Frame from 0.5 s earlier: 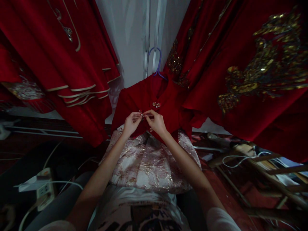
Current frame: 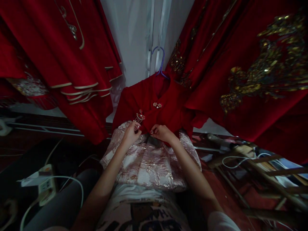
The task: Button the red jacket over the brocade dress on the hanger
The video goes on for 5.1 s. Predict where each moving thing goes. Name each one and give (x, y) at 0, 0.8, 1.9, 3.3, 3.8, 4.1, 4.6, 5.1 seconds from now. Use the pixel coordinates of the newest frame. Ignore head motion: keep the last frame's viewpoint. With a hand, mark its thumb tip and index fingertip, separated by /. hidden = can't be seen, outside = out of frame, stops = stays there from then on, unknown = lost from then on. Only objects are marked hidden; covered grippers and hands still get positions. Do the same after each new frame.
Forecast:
left hand: (139, 131)/(140, 127) (144, 133)/(143, 131) (143, 133)/(142, 131) (140, 116)/(142, 115) (143, 117)/(143, 115) (143, 116)/(144, 114) (158, 108)/(159, 103) (160, 107)/(159, 104)
right hand: (153, 135)/(152, 132) (145, 130)/(147, 129) (150, 131)/(149, 129) (157, 138)/(157, 135) (156, 138)/(156, 135) (155, 138)/(155, 135) (162, 141)/(158, 138) (161, 137)/(158, 134)

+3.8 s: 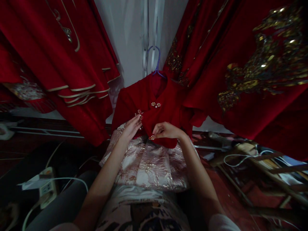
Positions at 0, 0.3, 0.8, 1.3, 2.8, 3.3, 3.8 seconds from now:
red jacket with jeweled buttons: (153, 108) (153, 108) (154, 109) (155, 108) (154, 93) (155, 96) (157, 100)
pink brocade dress: (150, 162) (150, 162) (150, 162) (150, 162) (150, 162) (150, 162) (152, 145)
left hand: (140, 117)/(141, 116) (141, 116)/(141, 114) (155, 108)/(156, 103) (157, 106)/(157, 104) unknown
right hand: (154, 138)/(154, 135) (153, 138)/(153, 135) (160, 141)/(156, 138) (159, 137)/(155, 134) (163, 94)/(173, 92) (182, 85)/(186, 94) (191, 88)/(189, 91)

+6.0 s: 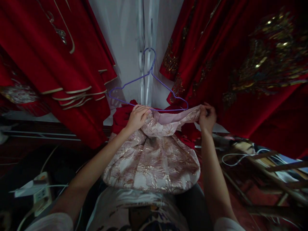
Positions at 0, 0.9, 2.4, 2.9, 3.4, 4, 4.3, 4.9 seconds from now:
red jacket with jeweled buttons: (123, 118) (123, 118) (123, 118) (123, 118) (123, 114) (125, 104) (143, 100) (143, 102)
pink brocade dress: (153, 153) (153, 151) (149, 148) (150, 148) (150, 147) (150, 148) (149, 148) (146, 151)
left hand: (150, 112)/(153, 111) (149, 108)/(152, 109) (126, 86)/(129, 89) (113, 88)/(120, 90) unknown
right hand: (203, 107)/(203, 107) (175, 91)/(175, 93) (179, 88)/(180, 92) (178, 89)/(179, 93) (179, 89)/(179, 92) (179, 90)/(180, 93) (178, 90)/(180, 94) (166, 81)/(166, 95)

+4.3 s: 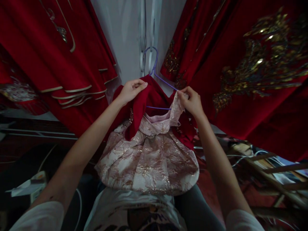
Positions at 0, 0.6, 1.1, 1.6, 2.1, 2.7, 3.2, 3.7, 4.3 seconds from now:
red jacket with jeweled buttons: (144, 101) (144, 103) (149, 102) (149, 101) (149, 101) (150, 103) (149, 108) (150, 110) (152, 105)
left hand: (148, 82)/(146, 88) (141, 83)/(138, 84) (142, 85)/(140, 87) (142, 86)/(140, 87) (140, 86)/(138, 87) (142, 87)/(139, 87) (140, 87)/(137, 87) (151, 91)/(137, 77) (137, 110)/(138, 100)
right hand: (179, 91)/(180, 95) (166, 81)/(167, 96) (183, 87)/(185, 81) (207, 92)/(205, 84) (201, 100)/(198, 95) (200, 87)/(203, 92) (146, 95)/(152, 102) (151, 111)/(156, 112) (156, 112)/(162, 113)

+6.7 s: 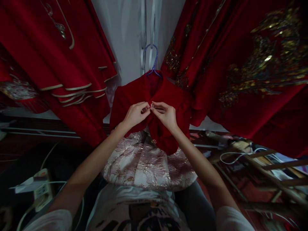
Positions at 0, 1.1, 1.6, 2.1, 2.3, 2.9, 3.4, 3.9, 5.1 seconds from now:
left hand: (150, 110)/(150, 112) (144, 117)/(147, 127) (142, 117)/(140, 114) (138, 117)/(136, 112) (138, 116)/(136, 111) (137, 114)/(136, 112) (133, 121)/(133, 119) (133, 126)/(133, 123) (136, 130)/(136, 127)
right hand: (152, 109)/(152, 103) (154, 119)/(156, 115) (151, 126)/(155, 121) (147, 113)/(150, 109) (140, 112)/(142, 110) (140, 112)/(139, 111) (149, 122)/(148, 120) (147, 134)/(149, 129) (155, 137)/(156, 132)

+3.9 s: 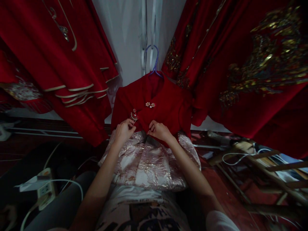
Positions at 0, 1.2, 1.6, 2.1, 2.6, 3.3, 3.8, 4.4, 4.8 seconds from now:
left hand: (134, 126)/(134, 123) (137, 130)/(137, 127) (139, 131)/(138, 128) (139, 131)/(139, 128) (137, 132)/(136, 128) (139, 132)/(138, 131) (140, 130)/(137, 129) (135, 115)/(137, 115) (137, 115)/(137, 115)
right hand: (148, 133)/(150, 128) (156, 136)/(156, 132) (141, 128)/(144, 127) (141, 129)/(143, 128) (143, 129)/(144, 127) (142, 132)/(143, 128) (144, 133)/(145, 131) (150, 140)/(152, 136) (150, 139)/(151, 136)

